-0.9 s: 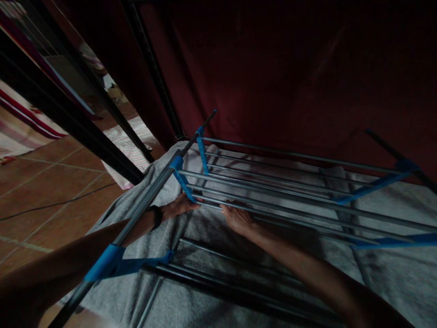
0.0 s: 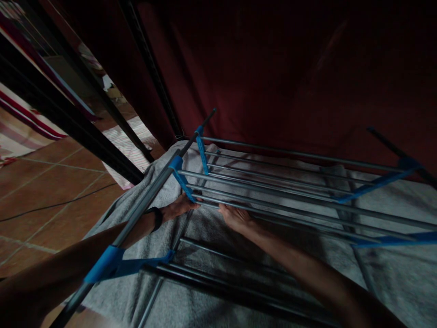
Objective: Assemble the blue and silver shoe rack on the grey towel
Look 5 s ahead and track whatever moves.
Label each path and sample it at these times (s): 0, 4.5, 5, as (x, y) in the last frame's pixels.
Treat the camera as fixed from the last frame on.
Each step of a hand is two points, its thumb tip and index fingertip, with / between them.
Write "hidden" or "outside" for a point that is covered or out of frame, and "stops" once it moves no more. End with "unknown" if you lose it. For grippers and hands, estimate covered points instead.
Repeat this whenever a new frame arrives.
blue and silver shoe rack: (256, 208) (269, 225) (269, 225)
right hand: (220, 212)/(219, 212) outside (278, 316)/(275, 287)

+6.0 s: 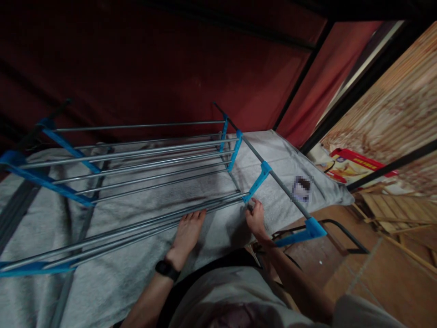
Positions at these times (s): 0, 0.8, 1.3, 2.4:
left hand: (197, 222)/(206, 211) (201, 217)/(205, 215) (202, 215)/(204, 211) (208, 211)/(208, 206)
right hand: (248, 211)/(248, 202) (245, 207)/(244, 202) (242, 203)/(244, 202) unknown

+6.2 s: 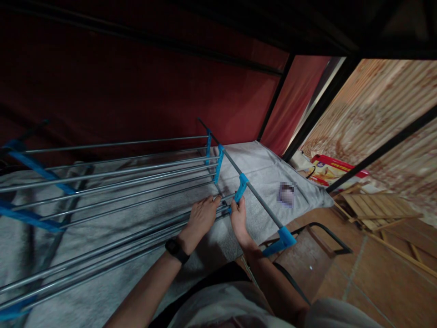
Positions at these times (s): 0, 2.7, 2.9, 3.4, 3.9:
left hand: (216, 205)/(221, 199) (237, 200)/(235, 199) (237, 200)/(234, 199) (207, 248)/(219, 237) (193, 240)/(201, 226)

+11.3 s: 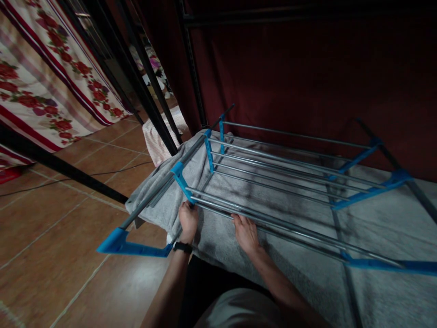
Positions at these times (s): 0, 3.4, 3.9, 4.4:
blue and silver shoe rack: (258, 193) (263, 190) (264, 189) (266, 183)
left hand: (195, 206)/(196, 206) (198, 205)/(198, 198) (195, 213)/(196, 200) (204, 211)/(202, 199)

